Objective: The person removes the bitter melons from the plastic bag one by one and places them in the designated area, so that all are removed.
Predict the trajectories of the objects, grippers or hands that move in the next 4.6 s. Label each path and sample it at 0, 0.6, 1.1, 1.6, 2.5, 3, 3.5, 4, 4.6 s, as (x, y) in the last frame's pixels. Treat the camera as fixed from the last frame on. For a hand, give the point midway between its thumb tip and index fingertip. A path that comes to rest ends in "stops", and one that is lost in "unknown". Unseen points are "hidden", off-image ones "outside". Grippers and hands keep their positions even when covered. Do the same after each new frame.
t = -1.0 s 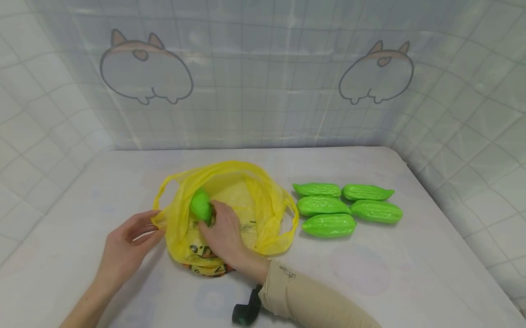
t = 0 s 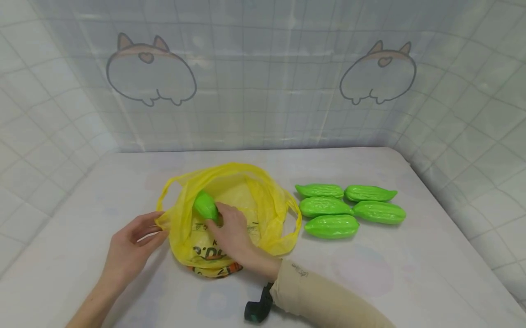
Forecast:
green plastic bitter melon: (206, 207) (212, 205) (219, 203) (224, 204) (235, 207) (252, 205) (274, 205) (316, 202) (359, 204)
right hand: (198, 217) (208, 210) (221, 208) (229, 209) (245, 212) (261, 212) (287, 213) (333, 211) (379, 211)

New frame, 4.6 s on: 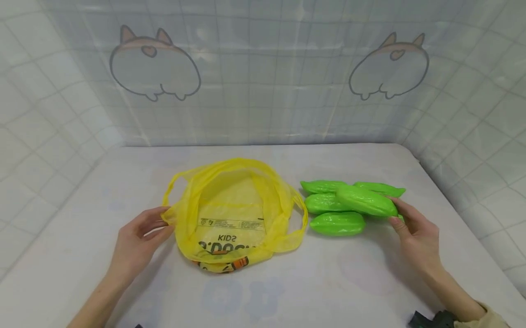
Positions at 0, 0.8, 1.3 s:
green plastic bitter melon: (367, 201) (399, 217) (399, 224)
right hand: (387, 209) (423, 223) (418, 227)

